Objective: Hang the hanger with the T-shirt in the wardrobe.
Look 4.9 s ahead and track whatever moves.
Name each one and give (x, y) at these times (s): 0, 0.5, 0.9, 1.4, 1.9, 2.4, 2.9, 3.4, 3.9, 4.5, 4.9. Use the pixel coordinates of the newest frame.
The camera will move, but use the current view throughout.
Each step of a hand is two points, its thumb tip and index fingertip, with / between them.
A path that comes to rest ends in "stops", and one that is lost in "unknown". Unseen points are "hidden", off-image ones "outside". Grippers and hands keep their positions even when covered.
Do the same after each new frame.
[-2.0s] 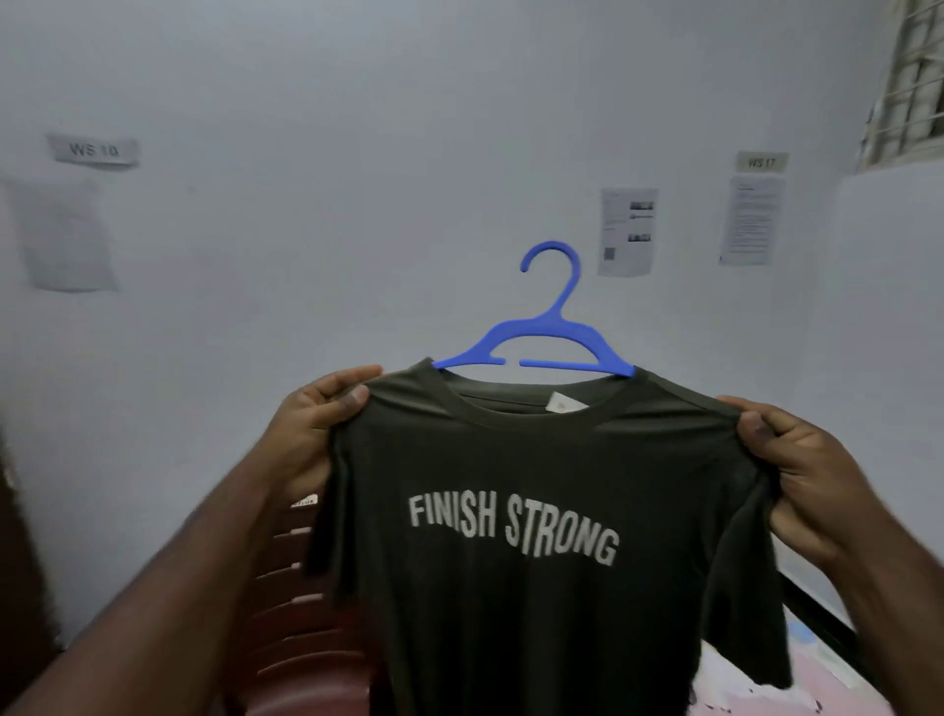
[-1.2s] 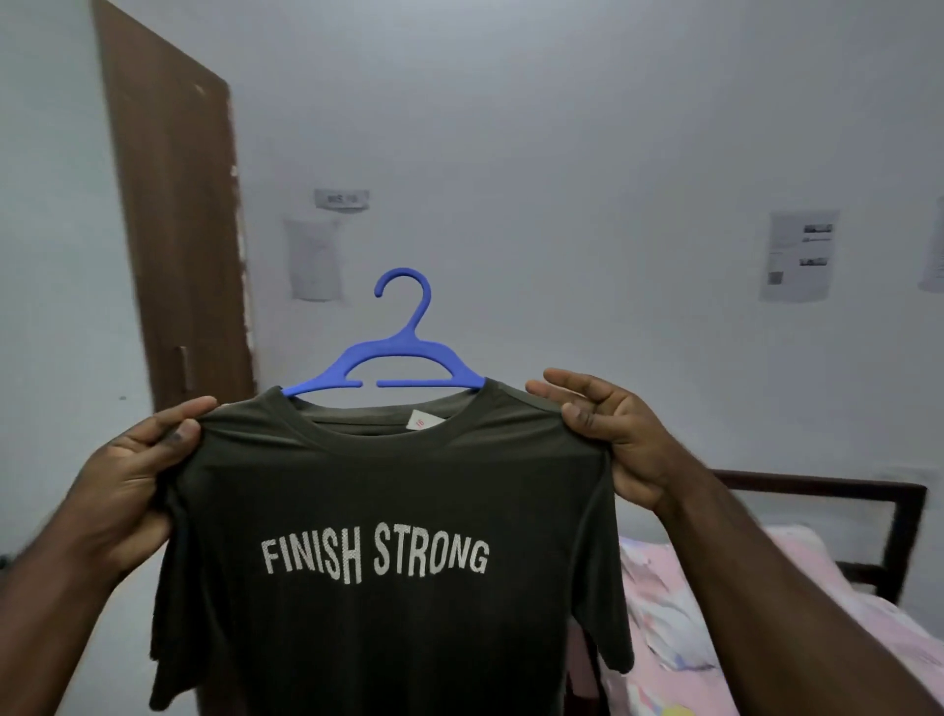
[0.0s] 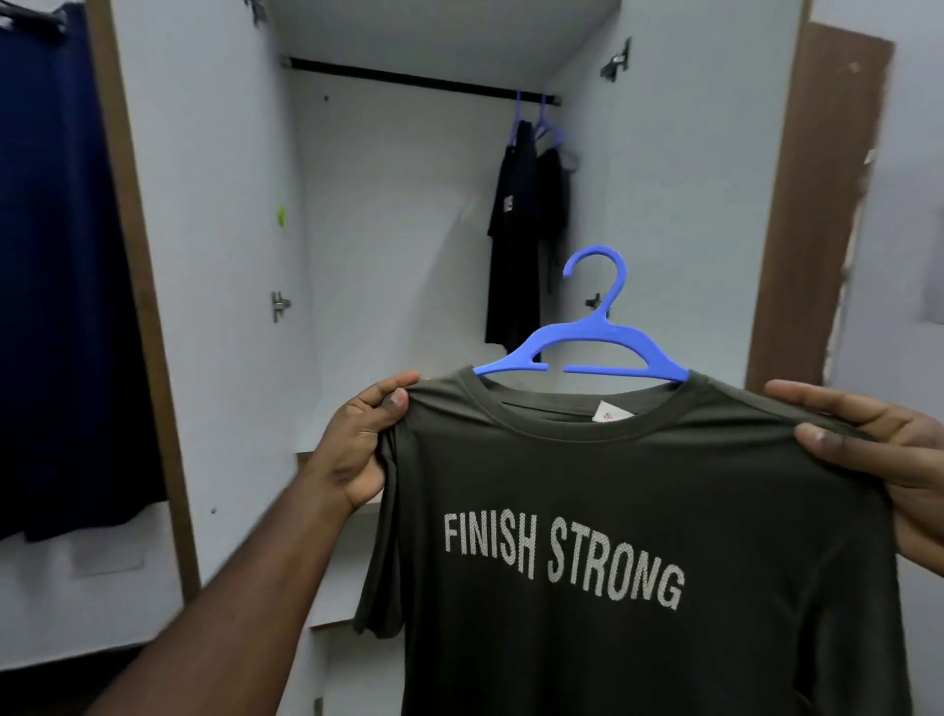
olive printed T-shirt on blue hanger: (590, 554) (474, 449) (476, 396) (486, 326) (466, 288) (439, 271) (440, 257) (448, 230) (467, 217) (481, 217) (486, 224)
left hand: (409, 394)/(419, 377) (359, 348)/(370, 335) (373, 322)/(381, 312) (395, 273)/(403, 265) (398, 237)/(402, 231) (390, 225)/(395, 220) (393, 213)/(397, 207) (427, 187)/(422, 175) (441, 196)/(438, 183) (439, 202)/(437, 189) (456, 208)/(447, 189)
right hand: (805, 436)/(768, 393) (641, 367)/(614, 350) (591, 319)/(577, 307) (578, 267)/(566, 256) (547, 227)/(537, 220) (512, 217)/(505, 210) (504, 201)/(497, 194) (515, 147)/(507, 144) (516, 127)/(521, 119) (529, 123)/(530, 113) (530, 129)/(535, 125)

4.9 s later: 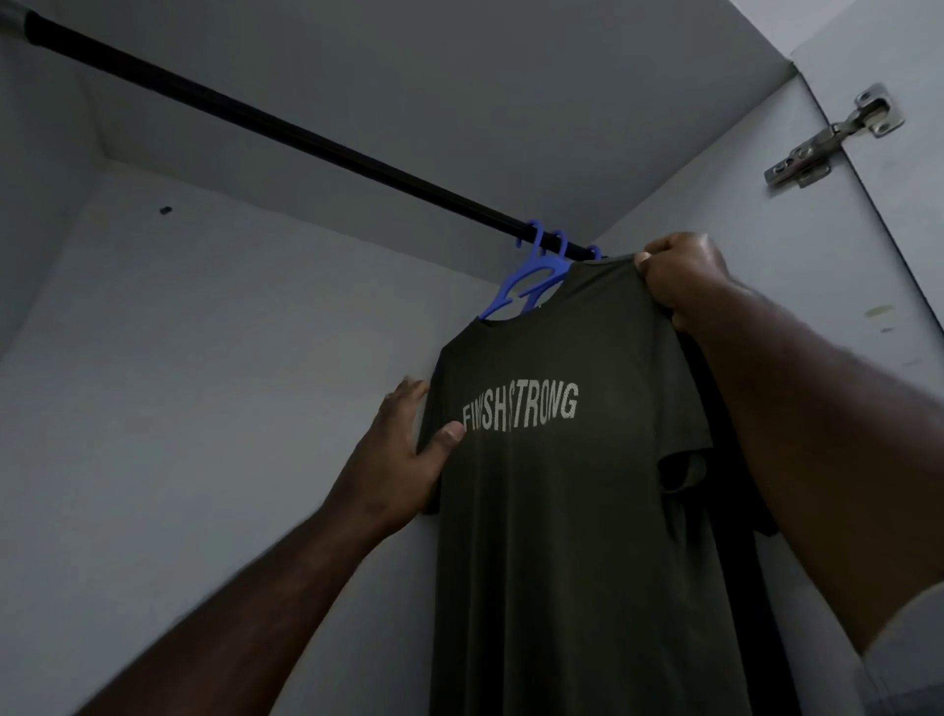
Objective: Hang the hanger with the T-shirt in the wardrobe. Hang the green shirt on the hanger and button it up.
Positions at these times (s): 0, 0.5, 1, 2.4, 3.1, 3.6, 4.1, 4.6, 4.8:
olive printed T-shirt on blue hanger: (561, 472) (587, 483) (628, 495) hidden hidden hidden hidden hidden hidden
left hand: (455, 421)/(426, 371) (522, 398)/(483, 366) (490, 383)/(515, 404) unknown
right hand: (639, 252)/(641, 251) (664, 278)/(676, 259) (667, 300)/(684, 278) unknown

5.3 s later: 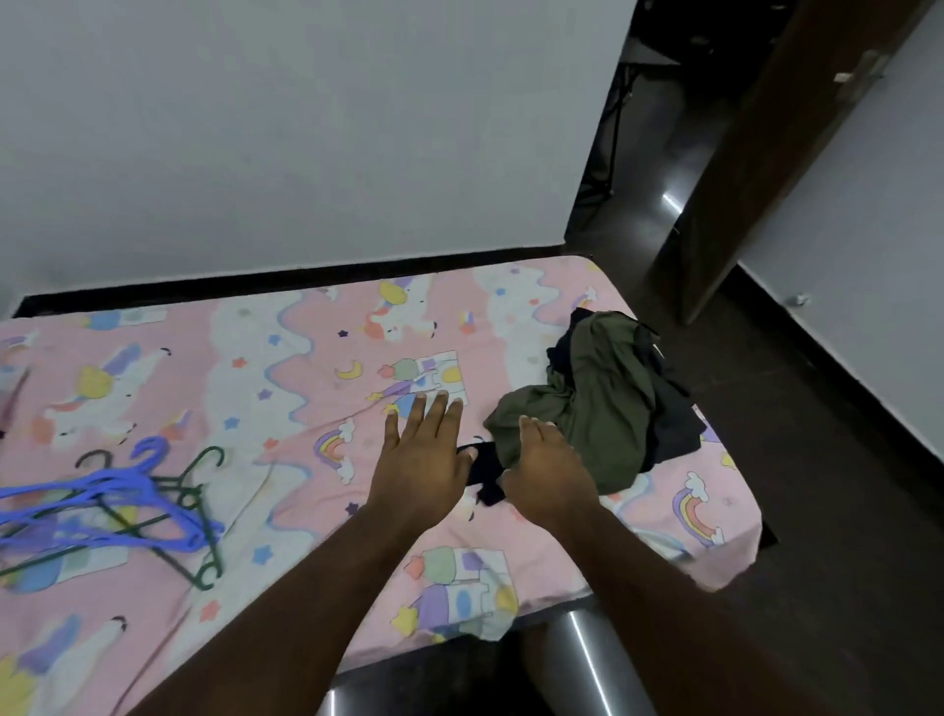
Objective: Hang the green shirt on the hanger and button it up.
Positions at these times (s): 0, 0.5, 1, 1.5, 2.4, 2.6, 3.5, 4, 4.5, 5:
green button-up shirt: (587, 410) (587, 410) (592, 421) (596, 420) (582, 407) (581, 406) (586, 420) (582, 406) (574, 351) (502, 273)
left hand: (468, 443)/(453, 396) (582, 381)/(566, 358) (616, 334)/(602, 320) (624, 308)/(613, 295) (580, 306)/(589, 305) (577, 304)/(586, 309) (606, 307)/(612, 299) (580, 306)/(584, 303) (536, 261)/(538, 253) (410, 172)/(421, 152)
right hand: (513, 468)/(526, 414) (605, 386)/(620, 365) (624, 335)/(633, 335) (664, 311)/(664, 316) (605, 302)/(600, 298) (648, 294)/(646, 293) (657, 322)/(662, 326) (652, 298)/(652, 294) (639, 227)/(635, 220) (621, 122)/(618, 106)

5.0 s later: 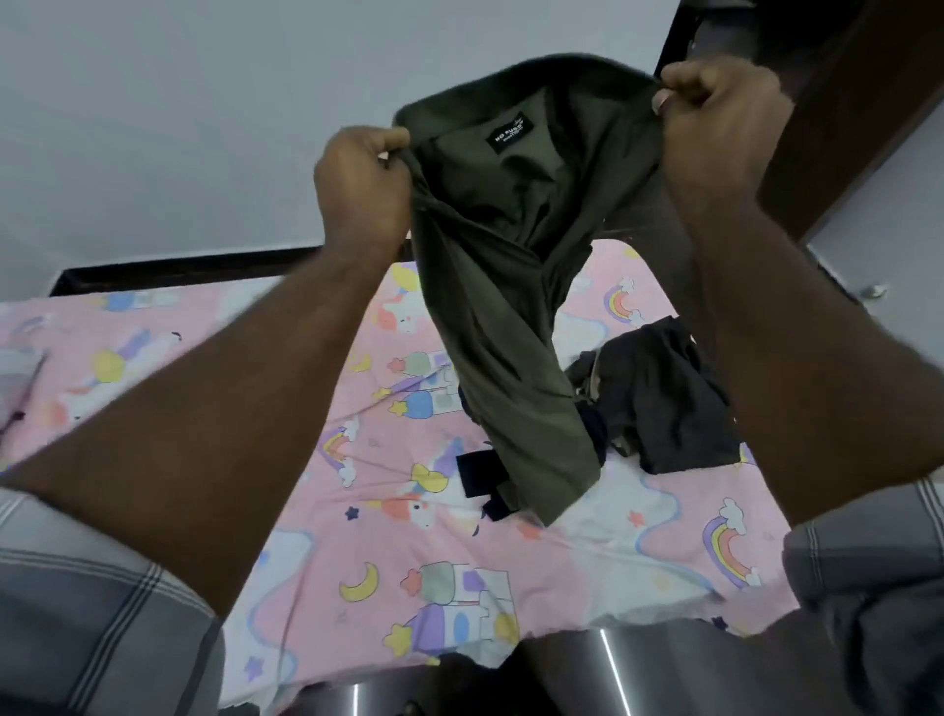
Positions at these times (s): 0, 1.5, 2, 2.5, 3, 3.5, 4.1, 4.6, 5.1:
green button-up shirt: (509, 281) (348, 442) (380, 430) (380, 430) (380, 430) (380, 430) (380, 430) (380, 430) (374, 459)
navy drawstring garment: (484, 480) (484, 480) (484, 480) (484, 480) (487, 417) (526, 389) (614, 398) stops
left hand: (392, 161)/(408, 134) (201, 321)/(223, 295) (363, 363)/(343, 351) (459, 428)/(459, 405) (455, 426)/(449, 404) (571, 377)/(570, 375) (504, 417)/(494, 400) (389, 516)/(377, 494) (375, 571)/(344, 592)
right hand: (667, 92)/(665, 70) (416, 293)/(405, 286) (432, 343)/(444, 322) (485, 422)/(492, 425) (467, 414)/(483, 407) (583, 357)/(577, 339) (522, 410)/(518, 401) (446, 517)/(449, 521) (436, 565)/(440, 574)

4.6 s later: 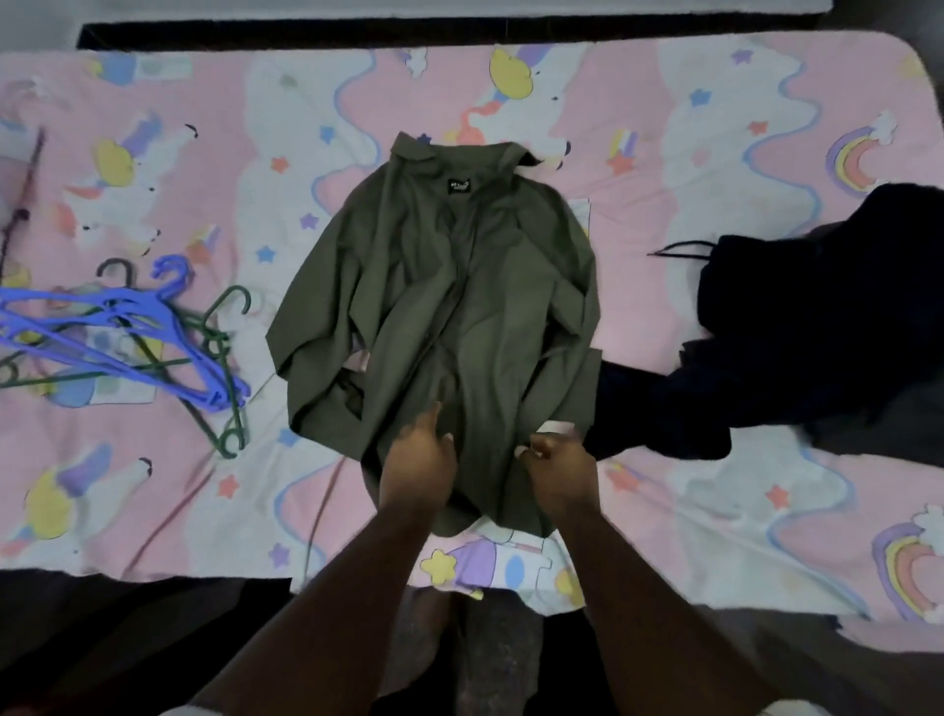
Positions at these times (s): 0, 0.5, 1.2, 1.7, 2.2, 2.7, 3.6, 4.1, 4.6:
green button-up shirt: (447, 325) (432, 355) (443, 445) (442, 415) (389, 427) (389, 424) (421, 396) (460, 389) (460, 389)
left hand: (444, 437)/(431, 402) (419, 495)/(381, 501) (317, 623)/(331, 610) (362, 523)/(349, 514) (202, 575)/(225, 567) (305, 565)/(303, 541) (569, 563)/(563, 554) (526, 551)/(513, 503) (438, 448)/(418, 399)
right hand: (519, 453)/(522, 456) (497, 509)/(500, 519) (582, 645)/(606, 595) (376, 548)/(391, 520) (380, 576)/(390, 539) (417, 566)/(427, 546) (577, 522)/(573, 517) (595, 543)/(622, 510) (485, 459)/(505, 424)

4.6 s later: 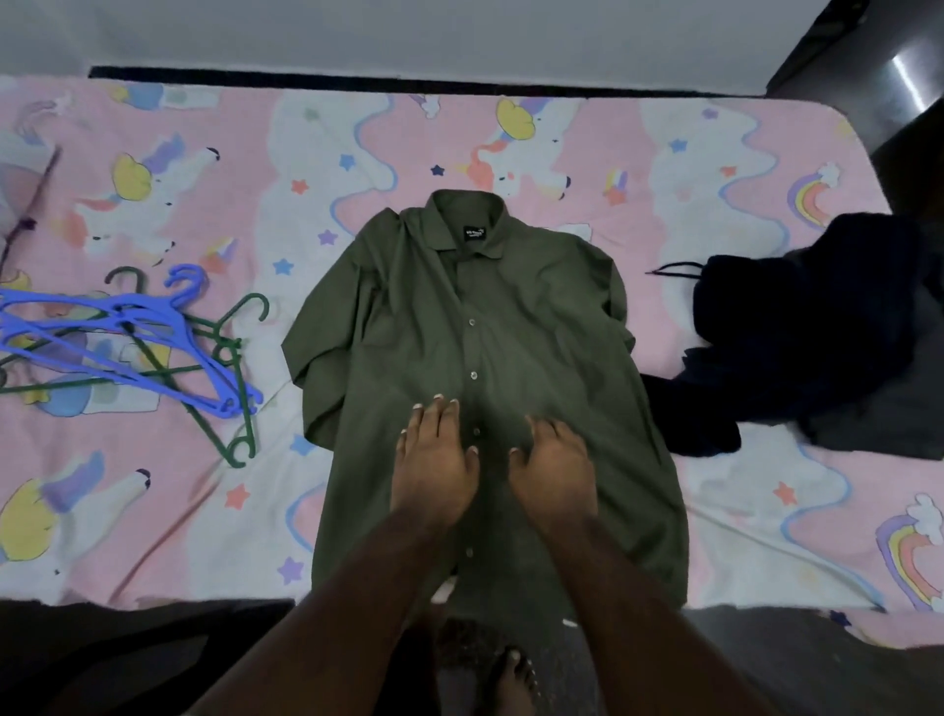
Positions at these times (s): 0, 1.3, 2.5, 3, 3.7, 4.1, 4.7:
green button-up shirt: (479, 391) (483, 361) (468, 370) stops
blue plastic hanger: (136, 337) (136, 337) (140, 342) (135, 343) (259, 275) (317, 226) (356, 218)
left hand: (470, 443)/(449, 395) (206, 311)/(196, 282) (154, 383)/(156, 395) (125, 386)/(123, 387) (251, 291)/(257, 283) (343, 239)/(351, 233) (384, 233)/(389, 229)
right hand: (518, 451)/(534, 420) (358, 342)/(360, 323) (199, 373)/(203, 364) (178, 371)/(176, 367) (386, 270)/(390, 268) (506, 251)/(508, 257) (494, 238)/(495, 247)

